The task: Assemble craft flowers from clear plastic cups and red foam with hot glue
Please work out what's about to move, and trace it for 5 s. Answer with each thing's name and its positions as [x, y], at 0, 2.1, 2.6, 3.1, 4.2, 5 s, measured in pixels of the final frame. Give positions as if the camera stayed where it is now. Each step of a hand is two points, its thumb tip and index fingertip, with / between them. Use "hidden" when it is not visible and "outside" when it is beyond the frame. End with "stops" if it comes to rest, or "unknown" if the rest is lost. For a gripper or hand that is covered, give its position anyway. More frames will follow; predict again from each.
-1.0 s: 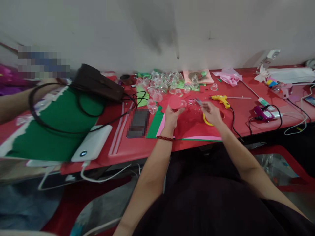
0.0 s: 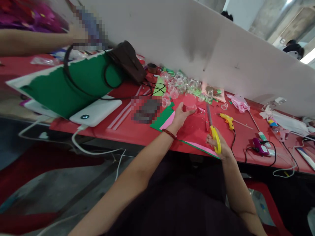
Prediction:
right hand: [206, 143]/[209, 127] [201, 131]/[199, 128] unknown

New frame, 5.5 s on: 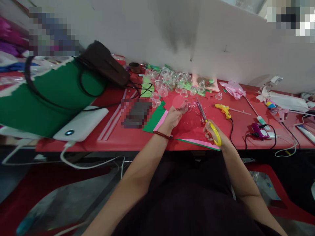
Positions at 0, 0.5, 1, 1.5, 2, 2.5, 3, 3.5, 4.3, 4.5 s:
scissors with yellow and red handles: [209, 124] [201, 123] [201, 123] [201, 123] [204, 122] [205, 123] [202, 124] [204, 123] stops
left hand: [189, 109]/[186, 101] [190, 108]/[185, 102] [188, 107]/[182, 102] [186, 105]/[179, 101] [191, 110]/[185, 105] [189, 107]/[185, 103] [189, 107]/[183, 102] [190, 109]/[186, 101] [189, 109]/[185, 97] [189, 108]/[185, 97]
right hand: [202, 120]/[202, 124] [195, 121]/[198, 124] [195, 119]/[198, 124] [195, 121]/[198, 123] [198, 120]/[200, 123] [199, 119]/[201, 123] [199, 122]/[200, 124] stops

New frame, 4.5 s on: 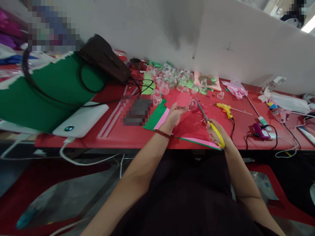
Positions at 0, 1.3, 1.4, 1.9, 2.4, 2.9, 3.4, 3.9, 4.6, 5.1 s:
clear plastic cup piece with red foam circle: [185, 101] [191, 108] [192, 109] [195, 110] [196, 111] [195, 110] [191, 115] [192, 114] [192, 111] [194, 112]
scissors with yellow and red handles: [209, 123] [218, 122] stops
left hand: [191, 107]/[187, 96] [189, 102]/[188, 105] [191, 103]/[189, 105] [193, 112]/[191, 102] [194, 112]/[191, 108] [195, 109]/[193, 110] [196, 119]/[193, 118] [196, 114]/[193, 111] [187, 100]/[194, 104] [197, 112]/[191, 111]
right hand: [202, 121]/[205, 124] [197, 113]/[198, 106] [193, 111]/[194, 105] [203, 105]/[202, 109] [202, 107]/[200, 99] [190, 117]/[194, 98] [188, 120]/[185, 110] [192, 120]/[192, 104] [187, 120]/[197, 103] [198, 113]/[195, 104]

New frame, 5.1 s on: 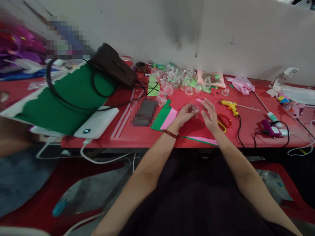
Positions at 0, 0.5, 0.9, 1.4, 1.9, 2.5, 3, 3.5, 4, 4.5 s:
left hand: [201, 111]/[195, 110] [202, 114]/[196, 104] [201, 112]/[200, 101] [199, 111]/[201, 101] [197, 106]/[198, 102] [200, 112]/[199, 107] [200, 114]/[200, 108] [200, 115]/[196, 107] stops
right hand: [202, 112]/[199, 103] [202, 111]/[197, 108] [205, 108]/[200, 107] [207, 106]/[202, 105] [192, 121]/[197, 102] [192, 119]/[198, 104] [192, 119]/[197, 106] [195, 117]/[204, 100] [196, 114]/[196, 107] [207, 109]/[204, 103]

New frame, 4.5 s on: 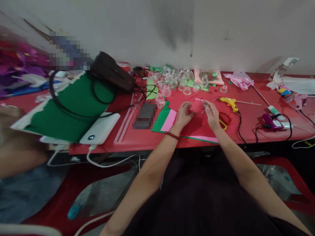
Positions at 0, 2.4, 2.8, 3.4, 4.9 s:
clear plastic cup piece with red foam circle: [197, 107] [162, 87] [134, 86] [194, 96] [226, 81]
left hand: [195, 112]/[193, 105] [172, 97]/[165, 91] [147, 94]/[140, 91] [198, 99]/[192, 95] [198, 100]/[194, 91]
right hand: [205, 107]/[202, 102] [201, 113]/[199, 111] [198, 117]/[194, 117] [199, 116]/[194, 115] [222, 86]/[230, 77]

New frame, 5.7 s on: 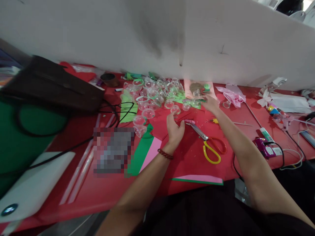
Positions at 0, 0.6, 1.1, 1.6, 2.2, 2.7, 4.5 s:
small clear plastic cup: [196, 104] [186, 116] [197, 121] [186, 123] [185, 126] [187, 133] [188, 129]
small clear plastic cup: [175, 110] [175, 110] [175, 110] [175, 110] [173, 110] [188, 122] [192, 129]
left hand: [182, 121]/[177, 112] [185, 116]/[185, 107] [189, 115]/[191, 116] [168, 117]/[173, 106] [173, 112]/[174, 106] [183, 119]/[187, 119] [157, 104]/[162, 106]
right hand: [202, 103]/[200, 99] [192, 121]/[184, 120] [194, 123]/[192, 124] [189, 127]/[189, 117] [188, 128]/[185, 121] [186, 128]/[185, 125] [194, 126]/[194, 127]

